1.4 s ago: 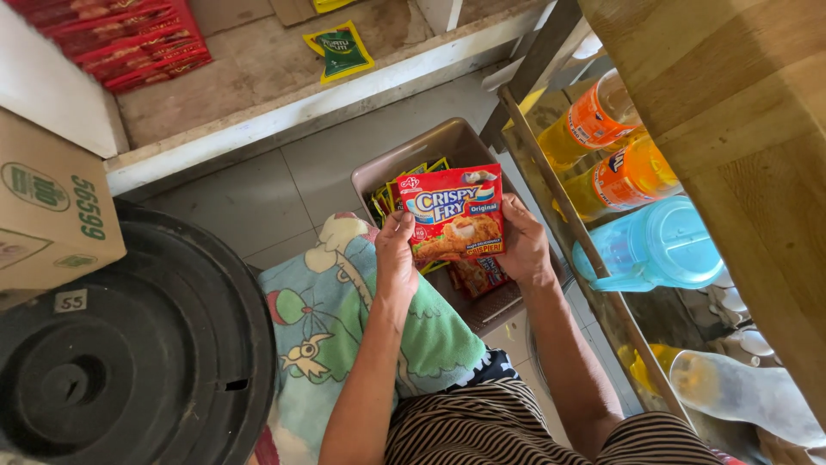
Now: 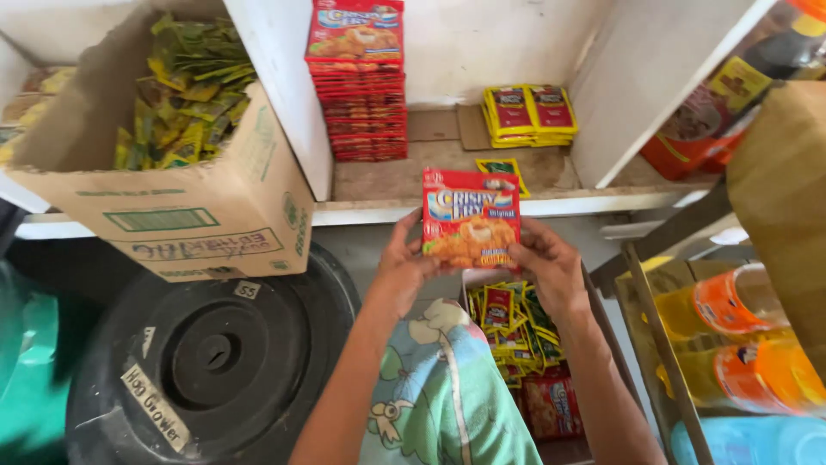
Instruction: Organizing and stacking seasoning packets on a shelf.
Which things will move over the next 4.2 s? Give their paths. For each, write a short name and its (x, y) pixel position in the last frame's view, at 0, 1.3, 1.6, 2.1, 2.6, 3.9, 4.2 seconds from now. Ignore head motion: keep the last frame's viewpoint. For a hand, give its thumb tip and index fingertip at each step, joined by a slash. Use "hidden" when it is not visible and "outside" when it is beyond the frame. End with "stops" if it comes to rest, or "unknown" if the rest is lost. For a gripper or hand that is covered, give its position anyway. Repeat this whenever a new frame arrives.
red Crispy Fry packet: (471, 218) (360, 52) (360, 51) (354, 45) (347, 41) (340, 42) (329, 30)
left hand: (441, 260)/(423, 210) (330, 85)/(318, 69) (332, 83)/(322, 73) (328, 90)/(323, 78) (315, 73)/(321, 68) (316, 90)/(310, 84) (312, 97)/(315, 90)
right hand: (513, 248)/(509, 227) (402, 91)/(401, 63) (400, 85)/(399, 58) (393, 75)/(392, 51) (389, 67)/(387, 48) (306, 30)/(313, 17) outside

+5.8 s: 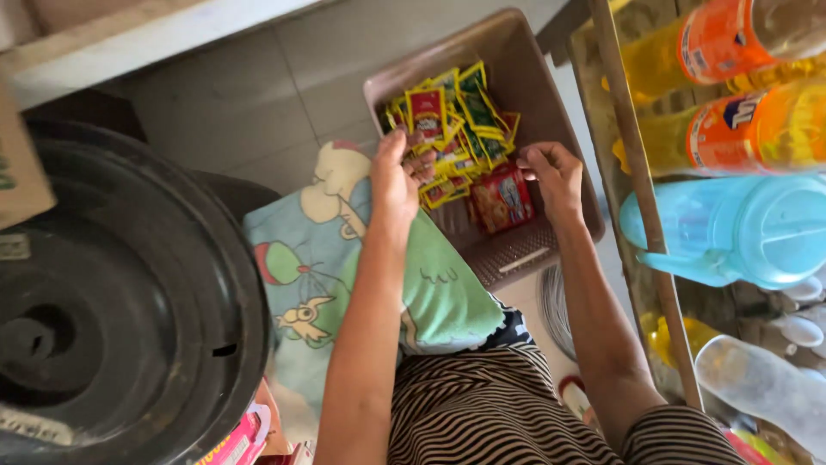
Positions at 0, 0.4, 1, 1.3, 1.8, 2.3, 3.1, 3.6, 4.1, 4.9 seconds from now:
red Crispy Fry packet: (501, 199) (501, 199) (505, 177) (503, 181) (502, 180) (503, 176) (504, 173) (501, 169) (509, 167) (519, 179)
left hand: (398, 135)/(404, 131) (399, 128)/(408, 122) (403, 114)/(412, 108) (403, 112)/(413, 107) (414, 108)/(426, 103) (416, 106)/(427, 100) (419, 105)/(429, 100) (420, 104)/(431, 99) (426, 109)/(433, 105) (450, 123)/(449, 116)
right hand: (532, 152)/(526, 153) (552, 163)/(544, 166) (496, 184)/(487, 182) (494, 189)/(482, 183) (505, 191)/(497, 187) (514, 185)/(503, 187) (516, 184)/(502, 182) (504, 181)/(495, 186) (512, 167)/(508, 163) (524, 188)/(528, 179)

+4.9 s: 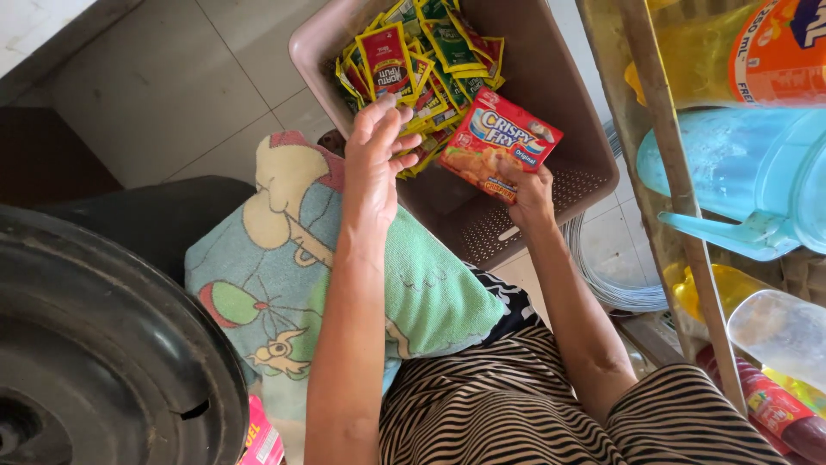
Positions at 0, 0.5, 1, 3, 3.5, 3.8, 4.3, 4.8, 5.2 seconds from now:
red Crispy Fry packet: (499, 146) (483, 146) (479, 149) (446, 116) (464, 139) (461, 150) (460, 152) (452, 148) (441, 150)
left hand: (390, 114)/(395, 99) (431, 154)/(432, 121) (426, 146)/(432, 139) (399, 130)/(397, 125) (411, 147)/(408, 128) (439, 157)/(432, 132) (432, 154)/(434, 137) (400, 143)/(418, 127) (367, 147)/(391, 124)
right hand: (502, 162)/(506, 150) (491, 164)/(483, 138) (482, 167)/(477, 141) outside/(651, 462) (525, 143)/(536, 110) (480, 155)/(478, 130) (474, 155)/(471, 145) (538, 134)/(499, 127) (507, 153)/(504, 108)

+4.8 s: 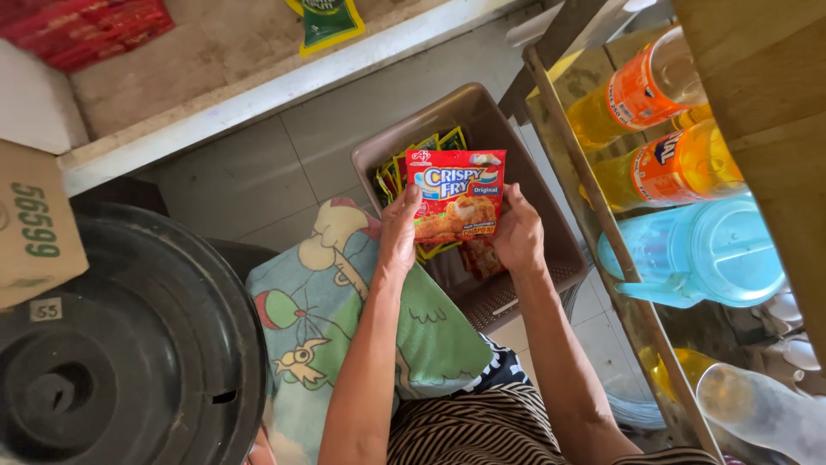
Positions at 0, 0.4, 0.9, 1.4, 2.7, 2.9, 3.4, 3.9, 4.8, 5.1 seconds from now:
red Crispy Fry packet: (454, 195) (444, 191) (370, 173) (328, 181) (351, 181) (353, 184) (326, 153) (144, 1) outside outside
left hand: (415, 190)/(429, 182) (392, 186)/(410, 174) (329, 194)/(318, 169) (260, 203)/(272, 191) (281, 204)/(293, 199) (292, 209)/(287, 195) (289, 188)/(272, 171) (160, 103)/(110, 54) outside outside
right hand: (518, 184)/(489, 181) (493, 189)/(491, 161) (413, 167)/(414, 122) (402, 144)/(385, 139) (419, 141)/(405, 141) (421, 144)/(408, 146) (377, 167)/(367, 145) (256, 49)/outside outside outside

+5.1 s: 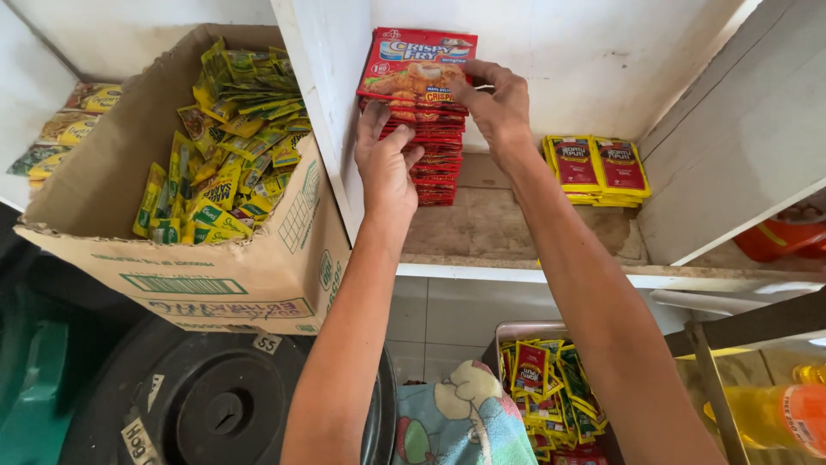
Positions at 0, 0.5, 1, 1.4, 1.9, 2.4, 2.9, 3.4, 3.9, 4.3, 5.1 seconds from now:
red Crispy Fry packet: (578, 457) (578, 457) (578, 457) (578, 457) (578, 457) (578, 457) (578, 457) (577, 411) (570, 410) (567, 409) (578, 400)
left hand: (406, 128)/(379, 95) (411, 131)/(389, 102) (443, 215)/(443, 202) (499, 326)/(512, 329) (523, 351)/(533, 355) (545, 341)/(554, 346) (551, 337)/(559, 343) (558, 332)/(567, 338) (569, 329)/(577, 334) stops
right hand: (452, 84)/(462, 65) (504, 65)/(476, 71) (527, 151)/(497, 143) (575, 332)/(559, 313) (608, 409)/(598, 406) (530, 452)/(532, 439) (540, 421)/(569, 404) (551, 418)/(565, 414) (565, 426)/(572, 402) (559, 422)/(561, 409) (562, 418)/(580, 410)

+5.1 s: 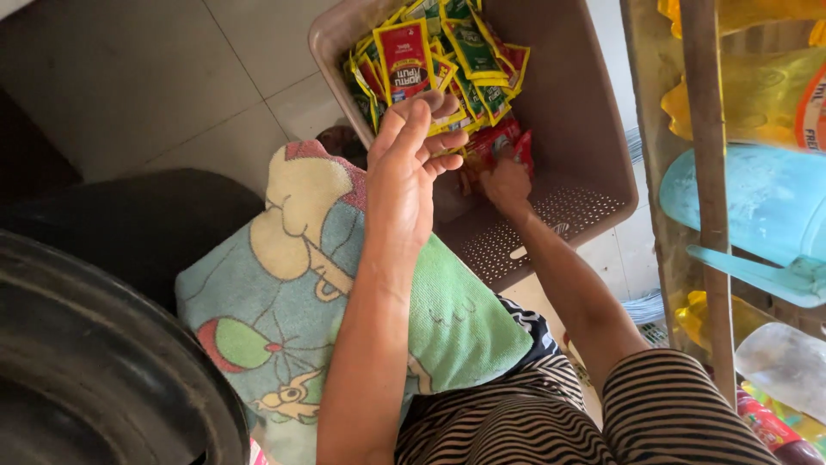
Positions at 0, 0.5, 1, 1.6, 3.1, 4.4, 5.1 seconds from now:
red Crispy Fry packet: (496, 151) (471, 137) (478, 141) (477, 161) (468, 143) (472, 135) (423, 116)
left hand: (414, 106)/(438, 99) (482, 146)/(461, 121) (466, 163)/(473, 142) (466, 175)/(471, 162) (411, 164)/(445, 151) (443, 219)/(432, 194) (406, 287)/(386, 243)
right hand: (485, 173)/(505, 153) (504, 201)/(512, 186) (549, 190)/(563, 152) (513, 217)/(513, 189) (564, 197)/(551, 191) (552, 225)/(540, 207) (462, 256)/(460, 205)

